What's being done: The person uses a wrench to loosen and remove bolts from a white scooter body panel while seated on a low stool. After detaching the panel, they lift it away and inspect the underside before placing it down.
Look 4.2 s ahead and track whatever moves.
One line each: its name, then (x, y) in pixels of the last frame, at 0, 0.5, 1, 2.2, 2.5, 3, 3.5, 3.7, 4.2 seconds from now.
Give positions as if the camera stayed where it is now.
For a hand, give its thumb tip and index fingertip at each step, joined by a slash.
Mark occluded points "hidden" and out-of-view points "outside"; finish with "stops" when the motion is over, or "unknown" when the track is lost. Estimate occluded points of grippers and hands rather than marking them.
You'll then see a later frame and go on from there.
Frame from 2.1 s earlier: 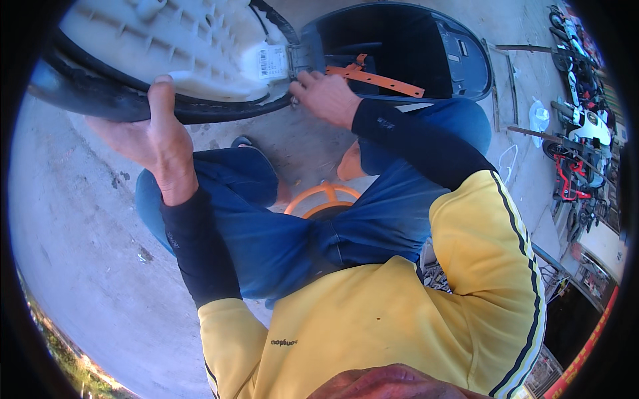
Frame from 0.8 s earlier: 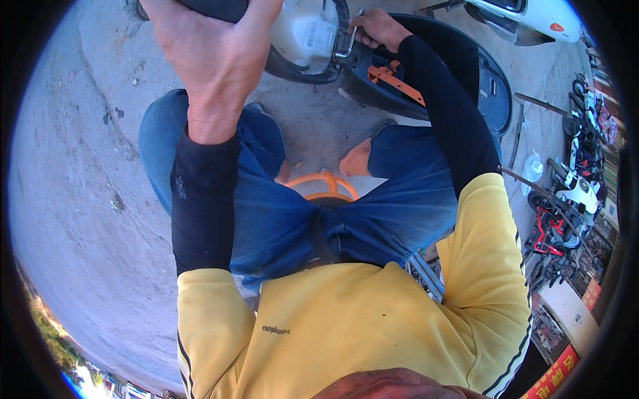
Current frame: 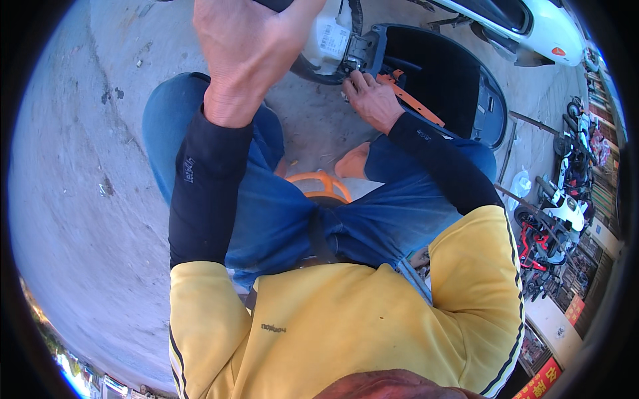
black scooter seat with white underside: (324, 25) (326, 23) (327, 25) (327, 32) (326, 32) (325, 38) (324, 36) (326, 36) (327, 32)
L-shaped metal socket wrench: (350, 80) (370, 50) (370, 48) (367, 46) (365, 42) (367, 42) (370, 46) (365, 49) (350, 79)
right hand: (354, 95)/(352, 85) (370, 49)/(369, 56) (372, 42)/(366, 48) (365, 44)/(367, 49) (363, 33)/(363, 41) (365, 25)/(363, 38) (374, 37)/(367, 46) (367, 44)/(366, 54) (351, 89)/(348, 78)

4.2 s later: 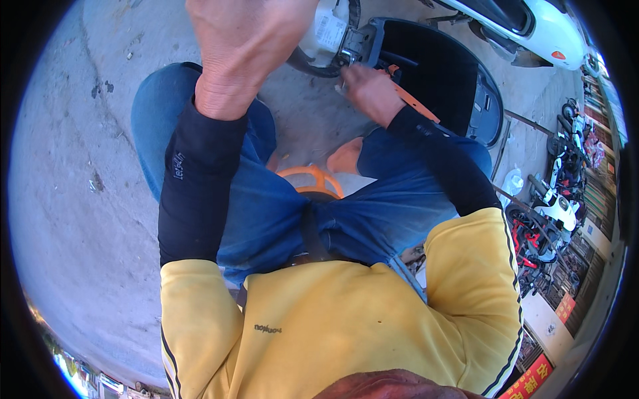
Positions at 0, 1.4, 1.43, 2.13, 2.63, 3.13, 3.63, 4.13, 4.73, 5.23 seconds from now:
black scooter seat with white underside: (327, 22) (321, 33) (320, 33) (318, 38) (316, 40) (317, 39) (319, 38) (318, 37) (313, 46) (315, 40)
L-shaped metal socket wrench: (345, 73) (366, 35) (365, 35) (361, 33) (365, 37) (362, 47) (360, 44) (365, 36) (362, 33) (346, 75)
right hand: (346, 83)/(344, 72) (366, 25)/(361, 33) (367, 25)/(362, 32) (357, 25)/(358, 33) (368, 24)/(362, 33) (360, 45)/(364, 53) (361, 43)/(361, 47) (367, 24)/(362, 34) (359, 15)/(359, 29) (348, 94)/(344, 84)

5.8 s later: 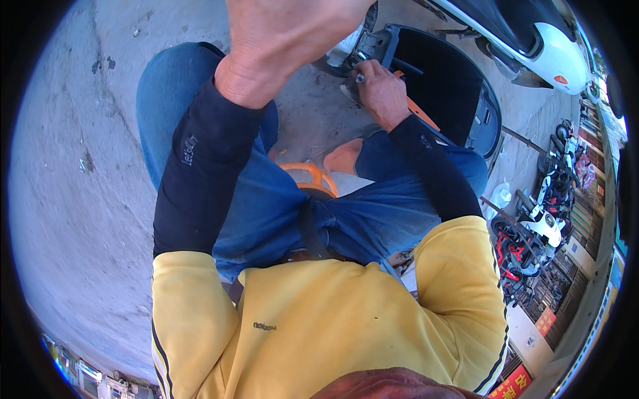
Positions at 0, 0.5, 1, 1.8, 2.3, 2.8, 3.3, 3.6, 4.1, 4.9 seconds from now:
L-shaped metal socket wrench: (360, 68) (385, 52) (383, 43) (377, 36) (380, 42) (358, 74) (382, 48) (381, 42) (376, 39) (381, 52)
right hand: (359, 75)/(363, 70) (387, 49)/(386, 55) (385, 38)/(386, 49) (374, 24)/(374, 35) (380, 37)/(379, 43) (359, 82)/(360, 73) (385, 44)/(382, 49) (384, 32)/(377, 41) (376, 24)/(375, 35) (381, 51)/(383, 53)

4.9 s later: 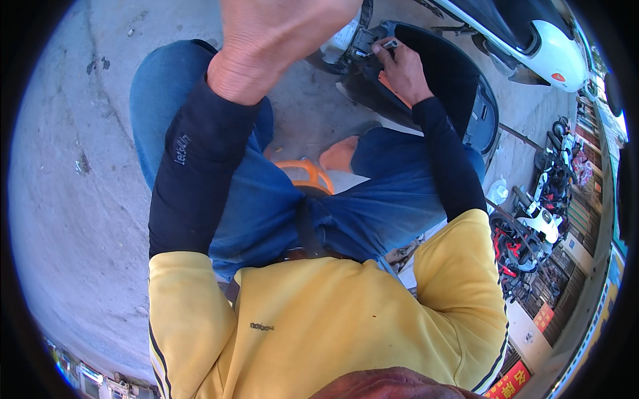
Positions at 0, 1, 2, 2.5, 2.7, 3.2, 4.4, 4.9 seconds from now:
black scooter seat with white underside: (341, 37) (340, 39) (331, 52) (331, 54) (330, 53) (331, 53) outside outside
L-shaped metal socket wrench: (376, 49) (361, 55) (380, 56) (365, 44) (367, 43) (368, 45) (364, 47) (357, 46)
right hand: (377, 49)/(378, 50) (361, 60)/(363, 55) (360, 50)/(359, 48) (356, 48)/(358, 43) (359, 49)/(362, 43) (357, 50)/(361, 42) (344, 47)/(341, 48) (338, 44)/(335, 45)

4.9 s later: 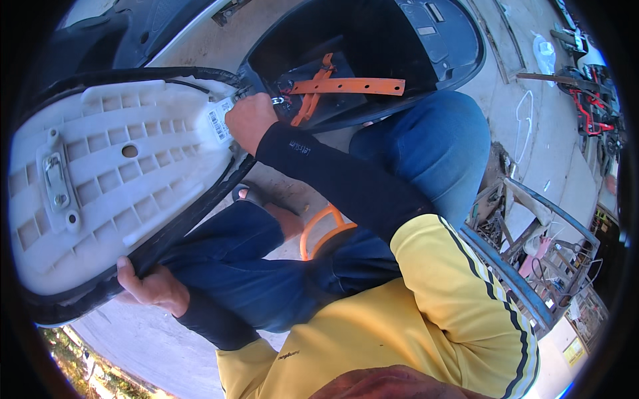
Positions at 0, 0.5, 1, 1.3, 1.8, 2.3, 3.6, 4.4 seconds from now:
black scooter seat with white underside: (115, 180) (115, 182) (115, 179) (122, 172) (110, 182) (114, 188) (119, 237) (123, 185)
L-shaped metal socket wrench: (258, 101) (252, 105) (253, 105) (260, 108) (310, 34) (322, 32) (291, 67) (342, 68)
left hand: (120, 259)/(95, 252) (110, 272)/(99, 257) (108, 275)/(101, 258) (119, 256)/(101, 250) (121, 250)/(88, 245) (127, 260)/(93, 253) (126, 256)/(101, 257) (128, 262)/(95, 252)
right hand: (242, 122)/(243, 123) (236, 125)/(236, 123) (234, 129)/(233, 130) (241, 131)/(238, 125) (310, 44)/(312, 36) (316, 43)/(320, 37) (289, 78)/(289, 69) (352, 73)/(345, 63)

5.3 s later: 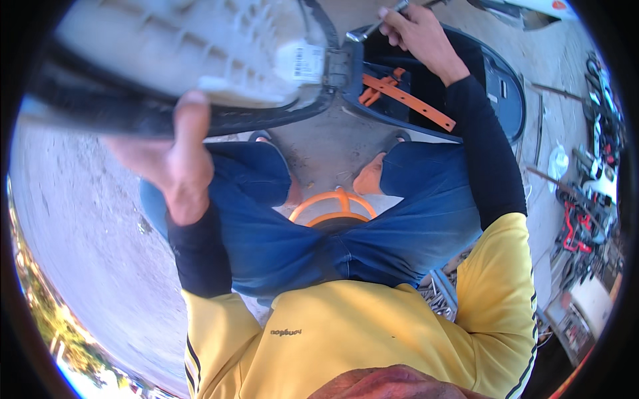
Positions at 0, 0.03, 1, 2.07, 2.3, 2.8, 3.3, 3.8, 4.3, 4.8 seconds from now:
black scooter seat with white underside: (185, 50) (181, 59) (189, 84) (192, 89) stops
L-shaped metal socket wrench: (376, 24) (372, 26) (342, 34) (347, 40) (347, 34) (346, 32) (342, 37) (334, 77) (351, 49) (347, 35)
left hand: (190, 95)/(137, 62) (192, 93)/(132, 60) (199, 85)/(114, 61) (199, 87)/(121, 60) (199, 86)/(117, 61) (196, 83)/(112, 63) (197, 82)/(117, 58) (200, 81)/(112, 62) (194, 85)/(115, 63) (197, 81)/(112, 55)
right hand: (378, 12)/(383, 27) (376, 17)/(381, 30) (336, 22)/(346, 31) (346, 33)/(353, 37) (342, 25)/(348, 32) (337, 17)/(344, 26) (340, 28)/(349, 33) (344, 87)/(337, 79) (351, 48)/(355, 48) (345, 22)/(351, 32)

